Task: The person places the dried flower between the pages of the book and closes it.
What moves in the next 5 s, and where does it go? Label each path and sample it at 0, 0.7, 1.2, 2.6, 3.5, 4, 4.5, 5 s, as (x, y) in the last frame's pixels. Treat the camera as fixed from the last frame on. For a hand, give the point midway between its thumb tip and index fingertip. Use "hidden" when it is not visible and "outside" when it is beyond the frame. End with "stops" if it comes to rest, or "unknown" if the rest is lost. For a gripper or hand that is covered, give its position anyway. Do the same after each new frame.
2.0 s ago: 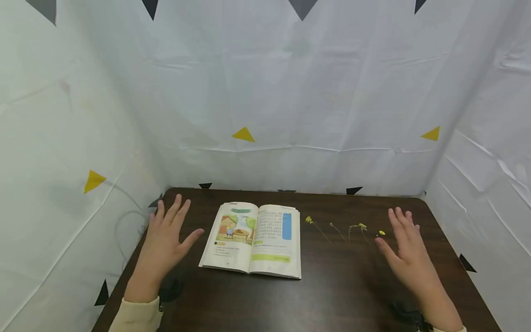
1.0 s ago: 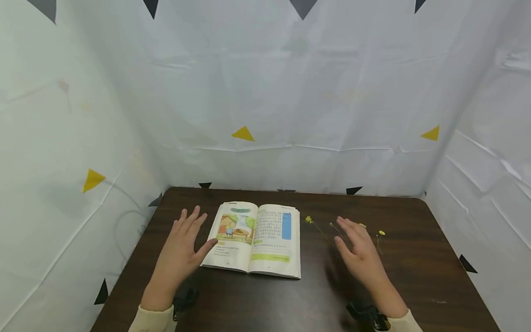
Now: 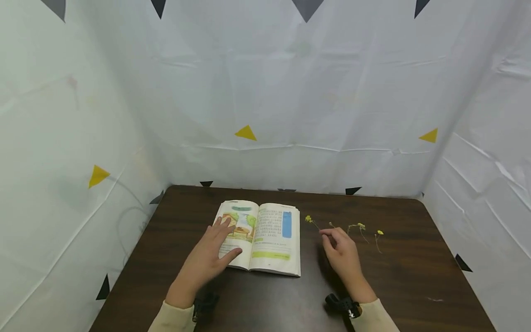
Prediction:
yellow dried flower: (315, 226) (315, 226) (315, 226) (319, 229) (320, 223) (319, 225) (313, 225) (291, 229)
left hand: (242, 236) (256, 241) (264, 250) stops
right hand: (321, 231) (326, 233) (326, 234) (327, 238) (327, 236) (325, 233) (320, 233) (301, 238)

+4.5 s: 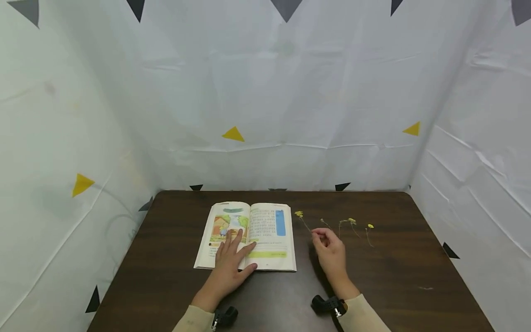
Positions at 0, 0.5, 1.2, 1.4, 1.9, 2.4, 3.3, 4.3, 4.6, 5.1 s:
yellow dried flower: (304, 222) (282, 228) (262, 228) (258, 230) (265, 229) (257, 230) (251, 229) stops
right hand: (312, 231) (293, 236) (273, 233) (270, 234) (271, 234) (263, 238) (260, 239) (283, 250) (284, 251) (284, 245)

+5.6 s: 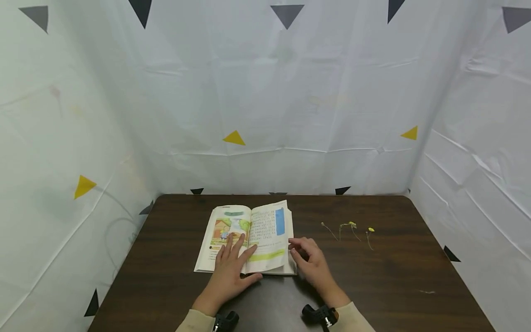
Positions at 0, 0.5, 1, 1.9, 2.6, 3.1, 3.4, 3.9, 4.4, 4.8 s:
left hand: (261, 255) (258, 250) (235, 237) (236, 241) (259, 256) unknown
right hand: (289, 242) (276, 250) (275, 253) (275, 257) (279, 252) (317, 234) (332, 234) (333, 235) stops

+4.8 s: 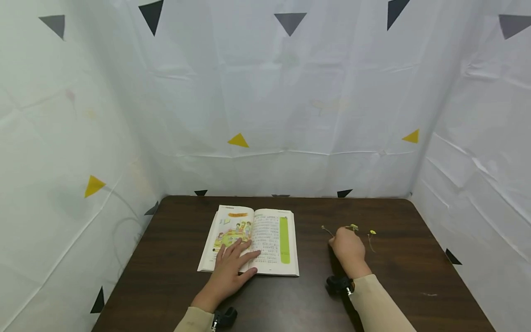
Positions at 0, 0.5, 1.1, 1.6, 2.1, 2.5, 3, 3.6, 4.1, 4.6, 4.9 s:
dried flower with tiny pale bud: (329, 231) (322, 229) (287, 227) (263, 229) (258, 236) (255, 237) (251, 238) (252, 239) hidden hidden hidden
right hand: (334, 240) (327, 237) (292, 231) (268, 234) (263, 238) (260, 239) (259, 241) (260, 248) (282, 252) (287, 258) (286, 260)

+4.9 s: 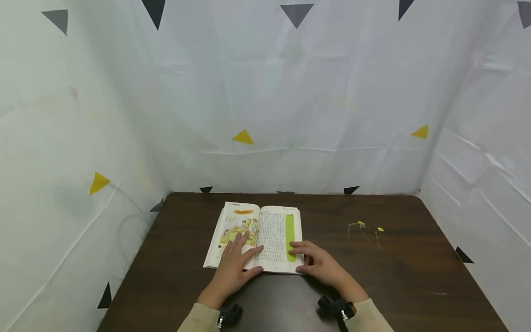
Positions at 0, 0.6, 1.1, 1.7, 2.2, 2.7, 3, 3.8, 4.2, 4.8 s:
right hand: (292, 257) (295, 243) (297, 247) (292, 247) (281, 257) (283, 258) (283, 258) (284, 257) (283, 258) (295, 249)

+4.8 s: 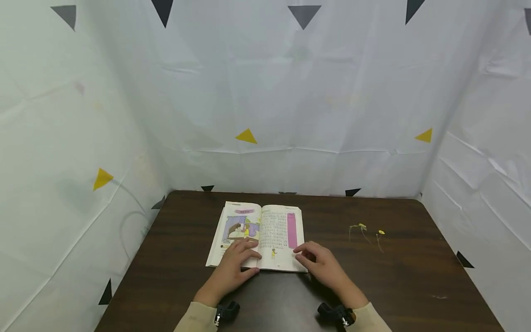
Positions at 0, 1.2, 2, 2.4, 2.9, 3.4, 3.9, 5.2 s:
yellow dried flower: (378, 238) (378, 238) (379, 237) (378, 235) (376, 233) (376, 231) (375, 232) (330, 233)
right hand: (296, 250) (381, 248) (382, 245) (378, 246) (381, 245) (375, 242) (376, 239) (329, 235)

